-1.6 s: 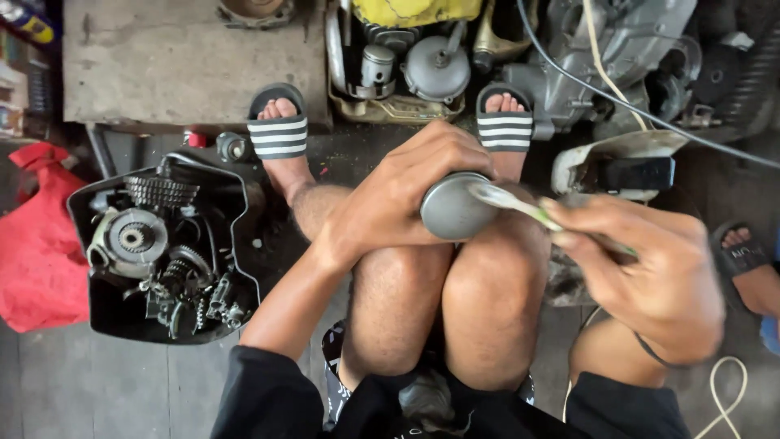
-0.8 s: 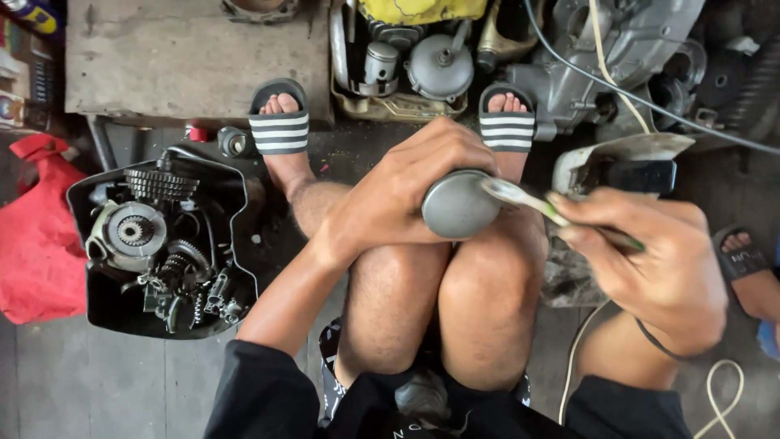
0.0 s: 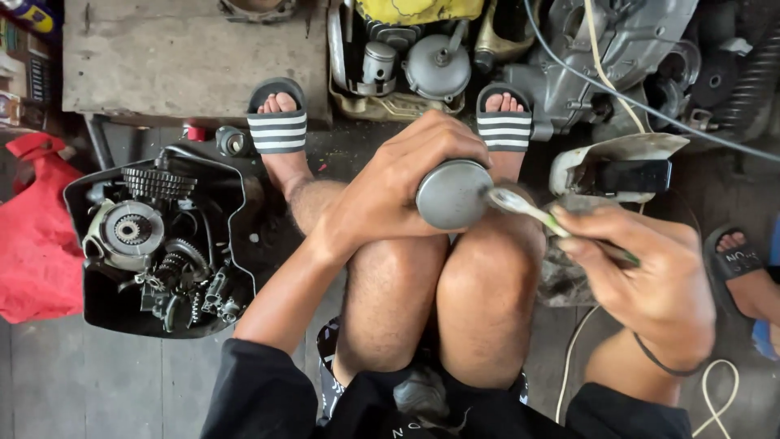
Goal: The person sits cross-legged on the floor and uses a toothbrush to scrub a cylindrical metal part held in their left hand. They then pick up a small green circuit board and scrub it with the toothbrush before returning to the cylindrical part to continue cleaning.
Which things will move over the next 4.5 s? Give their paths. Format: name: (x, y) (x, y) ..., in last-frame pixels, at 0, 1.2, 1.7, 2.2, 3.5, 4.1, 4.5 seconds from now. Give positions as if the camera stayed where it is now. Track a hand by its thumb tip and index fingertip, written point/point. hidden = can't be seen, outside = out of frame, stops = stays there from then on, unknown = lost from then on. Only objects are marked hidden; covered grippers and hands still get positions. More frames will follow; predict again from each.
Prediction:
grey metal piston: (453, 194) (460, 189) (458, 177) (454, 167) (420, 120) (416, 120) (424, 117)
green and white toothbrush: (558, 226) (533, 209) (518, 229) (531, 219) (492, 100) (497, 98) (507, 89)
left hand: (476, 216)/(485, 167) (472, 215)/(486, 159) (471, 220)/(477, 154) (475, 209)/(476, 155) (448, 165)/(442, 109) (446, 163)/(438, 108) (454, 161)/(441, 97)
right hand: (559, 243)/(559, 213) (539, 232)/(533, 218) (529, 235)/(527, 228) (541, 222)/(541, 207) (451, 132)/(481, 107) (460, 129)/(484, 100) (458, 123)/(491, 96)

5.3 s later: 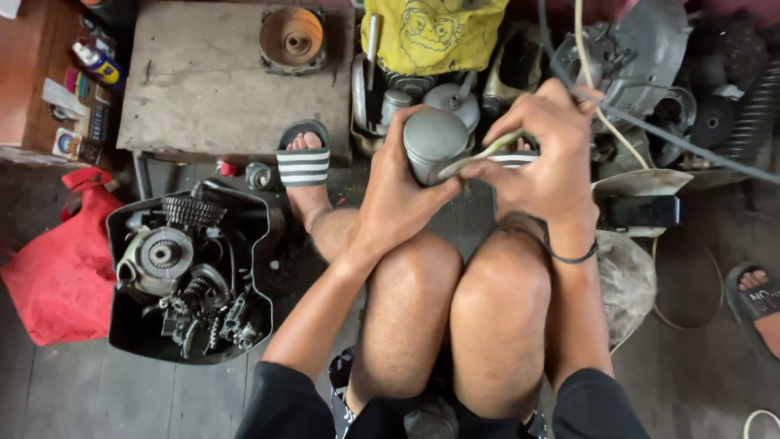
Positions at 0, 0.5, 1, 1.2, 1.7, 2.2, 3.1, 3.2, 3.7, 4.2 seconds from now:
grey metal piston: (435, 145) (445, 157) (439, 156) (443, 161) (441, 158) (443, 158) (444, 165) (448, 168) stops
green and white toothbrush: (503, 143) (513, 159) (524, 151) (528, 150) (518, 151) (519, 152) (531, 148) (510, 167) (522, 160) (527, 155)
left hand: (459, 180)/(434, 111) (474, 193)/(434, 115) (469, 191)/(433, 118) (468, 194)/(437, 120) (467, 192)/(440, 122) (469, 188)/(438, 121) (469, 199)/(448, 132) (469, 204)/(450, 133) (470, 211)/(459, 143) (470, 210)/(457, 144)
right hand: (457, 170)/(495, 144) (464, 184)/(501, 157) (467, 179)/(508, 153) (466, 183)/(509, 150) (465, 174)/(507, 154) (465, 174)/(508, 155) (476, 182)/(511, 155) (464, 190)/(504, 160) (477, 188)/(511, 162) (480, 188)/(510, 163)

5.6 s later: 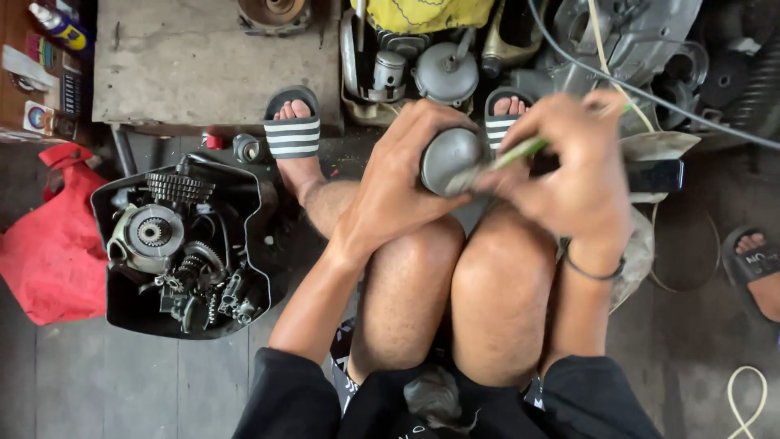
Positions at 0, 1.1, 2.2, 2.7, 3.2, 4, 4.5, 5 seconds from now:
grey metal piston: (452, 162) (455, 176) (459, 183) stops
green and white toothbrush: (524, 150) (546, 149) (559, 144) (558, 149) (549, 152) (553, 151) (533, 163) (514, 178)
left hand: (487, 194)/(475, 131) (463, 210)/(479, 140) (463, 210)/(481, 144) (463, 202)/(477, 147) (463, 201)/(479, 147) (461, 200)/(481, 145) (479, 204)/(482, 147) (474, 207)/(485, 146)
right hand: (468, 184)/(508, 155) (470, 180)/(516, 163) (477, 175)/(527, 152) (471, 184)/(520, 168) (462, 189)/(516, 168) (469, 189)/(524, 163) (466, 196)/(516, 171) (461, 203)/(509, 178)

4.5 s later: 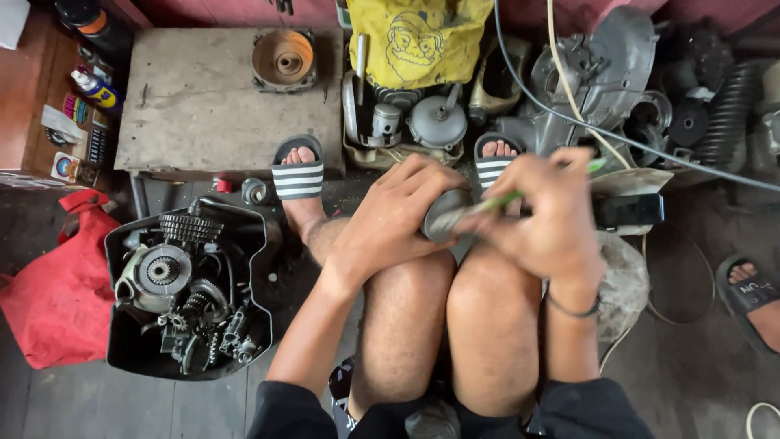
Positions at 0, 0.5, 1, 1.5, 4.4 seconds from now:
green and white toothbrush: (509, 199) (494, 212) (503, 208) (506, 210) hidden
left hand: (465, 236)/(464, 187) (461, 239)/(466, 186) (453, 238)/(464, 185) (454, 240)/(466, 187) (455, 252)/(461, 201)
right hand: (454, 229)/(495, 206) (449, 235)/(489, 212) (452, 233)/(495, 211) (459, 236)/(498, 213) (715, 104)/(693, 106)

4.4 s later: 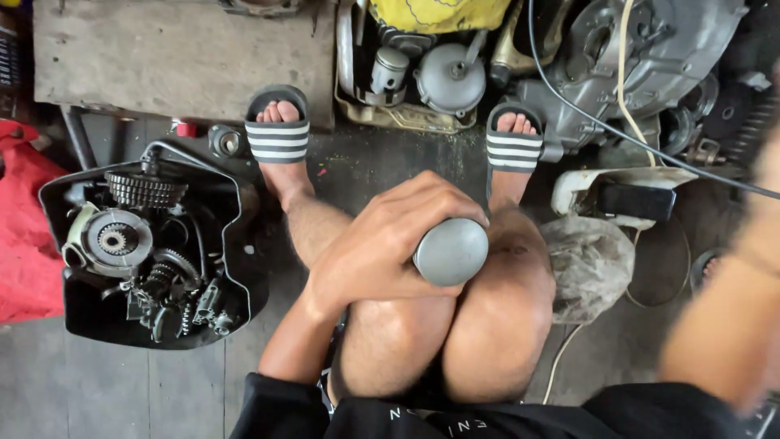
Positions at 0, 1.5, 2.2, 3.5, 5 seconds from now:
grey metal piston: (451, 251) (451, 251) (446, 245) (450, 242) (407, 191)
green and white toothbrush: hidden (432, 54) (432, 55) (433, 37) (592, 202)
green circuit board in black casing: hidden hidden hidden (418, 71) (489, 173)
left hand: (459, 282)/(477, 225) (471, 279)/(480, 218) (468, 278)/(476, 214) (470, 276)/(480, 210) (470, 193)/(442, 134)
right hand: (779, 82)/(747, 75) (415, 70)/(432, 75) (414, 70)/(427, 76) (424, 53)/(426, 50) (531, 177)/(548, 114)

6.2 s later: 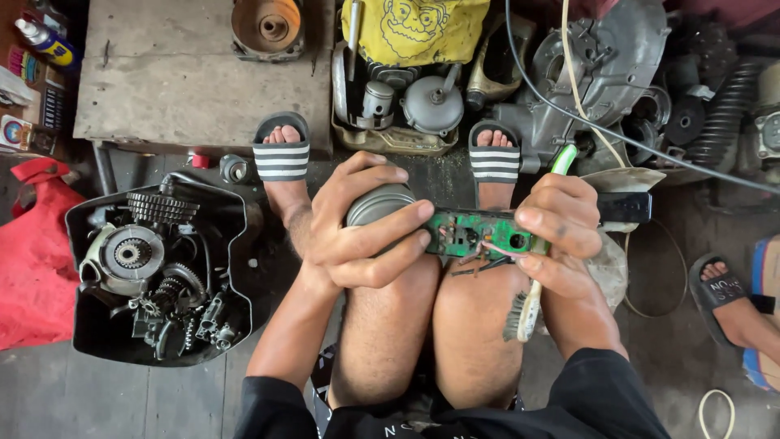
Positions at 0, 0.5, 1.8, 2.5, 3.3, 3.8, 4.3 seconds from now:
grey metal piston: (381, 212) (381, 207) (381, 152) (401, 91) (407, 98) hidden hidden
green and white toothbrush: (542, 241) (538, 237) (531, 159) (497, 114) (499, 121) (522, 109) (565, 124)
green circuit board in black casing: (485, 233) (478, 223) (471, 127) (449, 99) (446, 93) (451, 80) (449, 102)
left hand: (415, 226)/(430, 239) (407, 225)/(432, 232) (433, 160)/(397, 106) (412, 108)/(399, 71) (416, 106)/(395, 73) (409, 96)/(421, 87) (434, 139)/(435, 87)
right hand: (508, 241)/(516, 264) (531, 250)/(528, 254) (487, 136)/(509, 90) (469, 96)/(463, 85) (463, 107)/(478, 85) (460, 102)/(495, 72) (477, 148)/(538, 81)

